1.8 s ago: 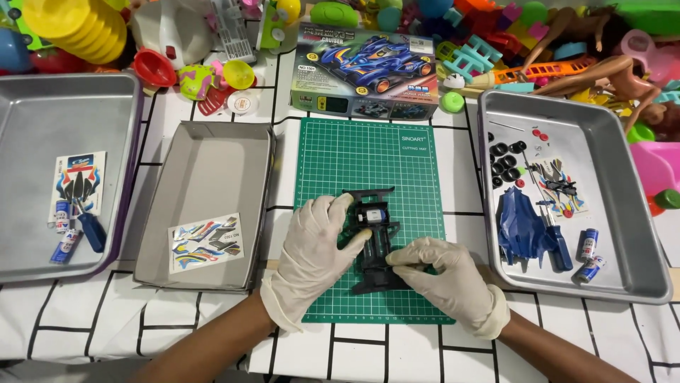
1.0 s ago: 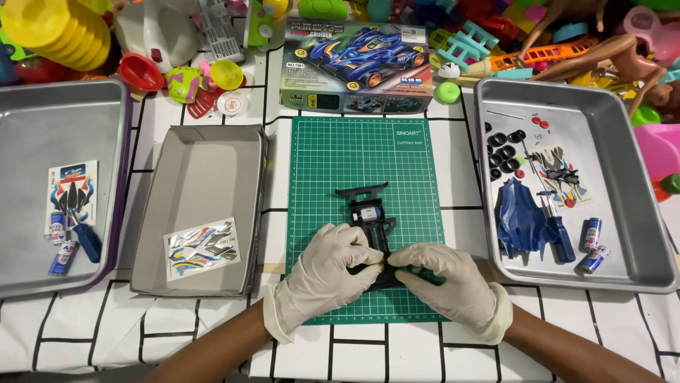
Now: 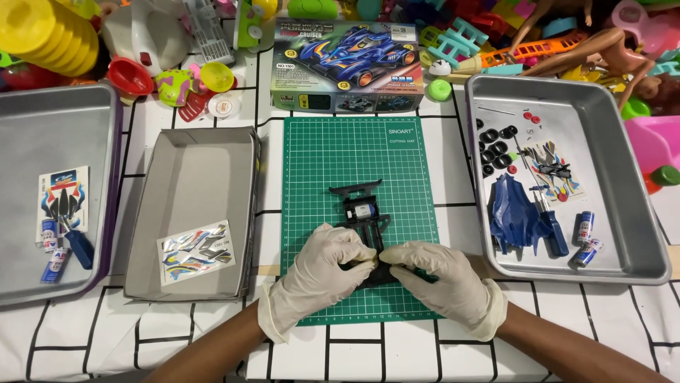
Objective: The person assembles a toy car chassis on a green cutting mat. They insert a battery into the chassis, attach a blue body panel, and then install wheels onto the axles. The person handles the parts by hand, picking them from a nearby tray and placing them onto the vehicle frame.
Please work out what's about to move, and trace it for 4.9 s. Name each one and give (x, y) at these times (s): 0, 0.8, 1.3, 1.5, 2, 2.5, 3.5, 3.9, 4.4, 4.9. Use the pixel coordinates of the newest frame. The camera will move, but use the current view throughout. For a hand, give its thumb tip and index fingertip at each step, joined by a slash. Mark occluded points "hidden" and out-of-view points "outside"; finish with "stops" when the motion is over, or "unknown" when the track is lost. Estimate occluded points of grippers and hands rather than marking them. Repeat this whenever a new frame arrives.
blue and white AA battery: (49, 234) (49, 234) (49, 234) (49, 234) (49, 234) (49, 234) (37, 232) (318, 244) (407, 255) (380, 231)
blue and white AA battery: (55, 265) (55, 265) (55, 265) (55, 265) (55, 265) (55, 265) (217, 261) (306, 259) (317, 251) (327, 245)
left hand: (371, 259)/(358, 273) (373, 263)/(372, 264) (371, 263)/(369, 263) (371, 263)/(371, 260) (371, 251)/(374, 233) (330, 282)/(327, 253) (25, 241)/(29, 248) (302, 260)/(309, 243) (394, 252)/(417, 245) (374, 267)/(345, 193)
right hand: (392, 270)/(386, 254) (393, 270)/(381, 262) (397, 267)/(385, 256) (397, 267)/(385, 257) (405, 260)/(392, 249) (408, 253)/(395, 244) (405, 254)/(393, 249) (421, 253)/(405, 242) (414, 262)/(402, 228) (381, 238)/(379, 205)

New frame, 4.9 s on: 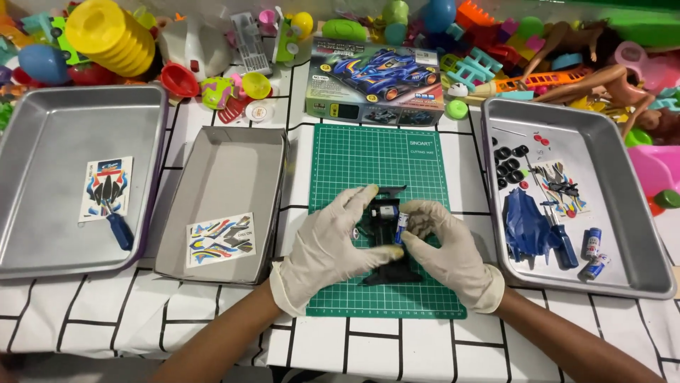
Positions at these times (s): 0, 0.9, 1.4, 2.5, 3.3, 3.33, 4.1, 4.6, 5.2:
black toy car chassis: (387, 235) (383, 233) (383, 233) (389, 239) (397, 228) (399, 229) (400, 227) (403, 243) (403, 252)
blue and white AA battery: (401, 229) (390, 236) (389, 239) (394, 237) (410, 230) (411, 229) (409, 217) (408, 233) (409, 247)
blue and white AA battery: (357, 232) hidden hidden (389, 245) (404, 237) (405, 237) (399, 215) (399, 238) (399, 246)
left hand: (399, 255)/(373, 188) (399, 280)/(372, 195) (400, 283)/(372, 195) (381, 203)/(369, 195) (382, 221)/(376, 198) (384, 223)/(370, 206) (394, 209)/(396, 190) (403, 222)/(405, 214) (396, 225)/(393, 240)
right hand: (403, 235)/(402, 204) (393, 241)/(385, 214) (392, 238)/(385, 218) (401, 258)/(395, 242) (422, 259)/(415, 257) (431, 255)/(424, 262) (415, 223)/(420, 201) (411, 236)/(421, 206) (406, 244)/(410, 222)

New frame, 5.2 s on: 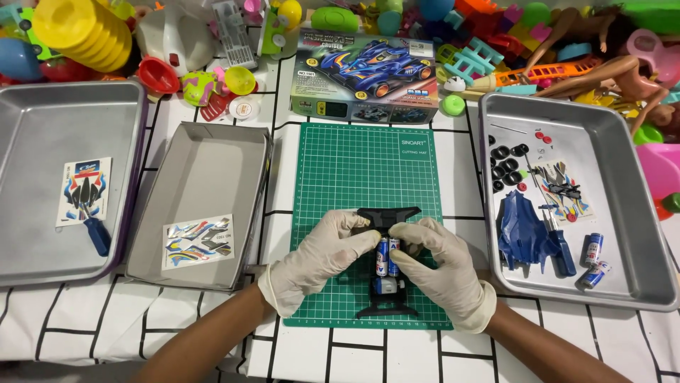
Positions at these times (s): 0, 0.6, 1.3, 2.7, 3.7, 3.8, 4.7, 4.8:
black toy car chassis: (388, 262) (388, 259) (382, 262) (381, 264) (374, 261) (374, 262) (383, 280) (383, 280)
blue and white AA battery: (394, 256) (394, 254) (389, 256) (389, 258) (380, 248) (380, 247) (388, 264) (388, 266)
blue and white AA battery: (382, 256) (383, 255) (377, 256) (377, 256) (370, 252) (370, 252) (376, 270) (376, 270)
left hand: (381, 234)/(377, 250) (387, 232)/(389, 224) (396, 251)/(395, 229) (391, 251)/(394, 227) (370, 247)/(361, 199) (372, 249)/(356, 203) (380, 277)/(366, 205) (379, 278)/(368, 206)
right hand: (391, 254)/(394, 232) (389, 246)/(392, 228) (387, 253)/(390, 231) (391, 253)/(391, 236) (382, 259)/(383, 223) (384, 262)/(383, 222) (379, 286)/(385, 245) (379, 287)/(385, 246)

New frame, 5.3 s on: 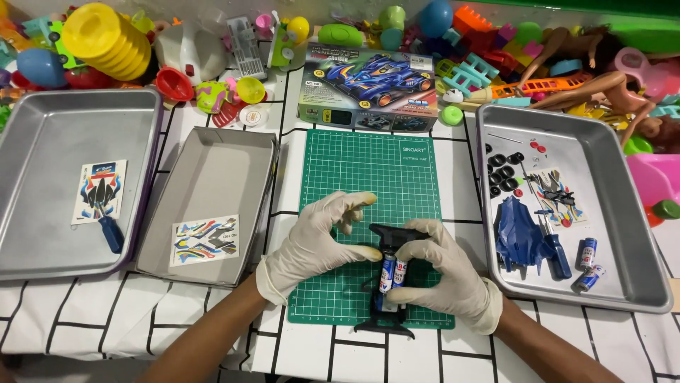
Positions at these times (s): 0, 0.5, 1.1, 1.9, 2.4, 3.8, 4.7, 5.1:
black toy car chassis: (392, 281) (388, 272) (391, 284) (380, 261) (394, 284) (389, 259) (389, 265) (389, 265)
blue and white AA battery: (399, 273) (395, 260) (397, 273) (387, 252) (397, 276) (412, 233) (381, 241) (171, 217)
blue and white AA battery: (387, 273) (385, 259) (385, 270) (378, 249) hidden (382, 249) (368, 240) (158, 210)
left hand: (379, 258)/(374, 198) (380, 271)/(385, 228) (382, 295)/(386, 242) (388, 261)/(366, 184) (384, 262)/(385, 206) (387, 277)/(385, 227) (374, 252)/(376, 239) (175, 216)/(171, 217)
right hand: (389, 299)/(402, 260) (384, 282)/(390, 248) (430, 234)/(420, 213) (403, 253)/(404, 216) (405, 251)/(417, 211) (409, 242)/(405, 219) (396, 257)/(389, 237) (424, 225)/(415, 212)

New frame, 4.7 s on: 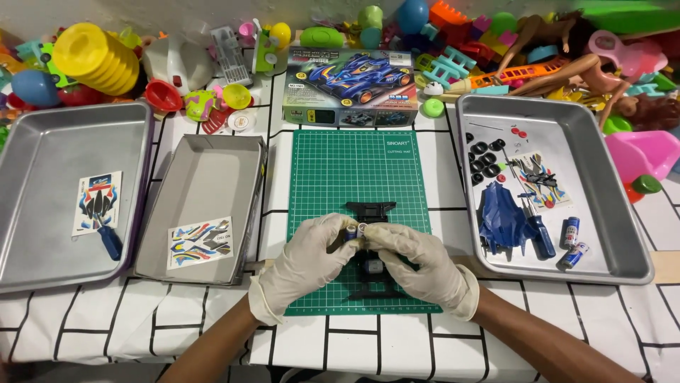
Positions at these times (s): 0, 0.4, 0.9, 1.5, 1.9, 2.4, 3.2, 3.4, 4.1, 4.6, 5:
black toy car chassis: (372, 253) (372, 253) (375, 251) (374, 253) (362, 248) (383, 244) (380, 249) (377, 247) (382, 251) stops
blue and white AA battery: (362, 230) (162, 221) (96, 232) stops
blue and white AA battery: (351, 231) (148, 214) (85, 245) stops
left hand: (357, 241)/(359, 229) (165, 219)/(162, 221) (87, 224)/(64, 256) (364, 228)/(343, 212) (371, 222)/(362, 203) (381, 231)/(378, 204) (379, 227)/(380, 214) (376, 226)/(374, 217) (383, 229)/(382, 218) (385, 229)/(387, 216) (374, 224)/(382, 218)
right hand: (377, 244)/(367, 225) (405, 213)/(394, 201) (398, 214)/(385, 202) (399, 219)/(390, 206) (393, 217)/(397, 204) (400, 214)/(397, 200) (383, 224)/(380, 207) (383, 223)/(377, 206) (396, 225)/(381, 209) (391, 230)/(381, 220) (388, 230)/(381, 211)

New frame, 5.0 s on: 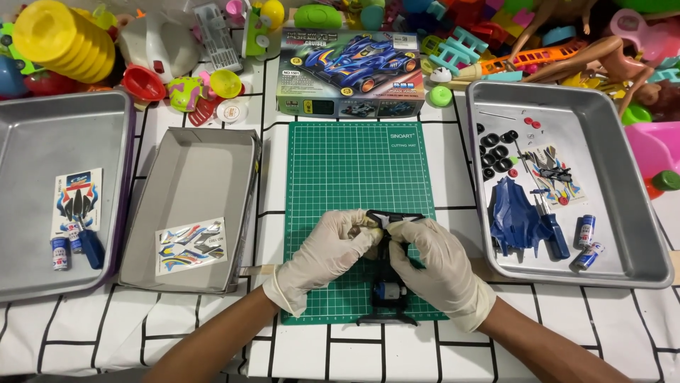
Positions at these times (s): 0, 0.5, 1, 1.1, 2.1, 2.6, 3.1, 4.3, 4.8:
black toy car chassis: (389, 267) (389, 268) (380, 261) (379, 259) (378, 255) (378, 255) (379, 255) (381, 262) (382, 266)
small black plastic part: (556, 173) (556, 173) (556, 173) (556, 173) (561, 174) (566, 177) (543, 157) (442, 214) hidden
left hand: (380, 228)/(389, 222) (386, 237)/(391, 234) (375, 227)/(367, 232) (372, 226)/(360, 232) (373, 223)/(362, 229) (374, 223)/(364, 228) (374, 223)/(367, 227) (378, 234)/(380, 224) (380, 236)/(380, 228)
right hand: (397, 237)/(391, 220) (399, 241)/(390, 230) (403, 245)/(397, 232) (416, 242)/(410, 231) (576, 184)/(559, 177) (583, 191)/(569, 173) (544, 160)/(524, 153) (433, 226)/(428, 204) (412, 236)/(410, 221)

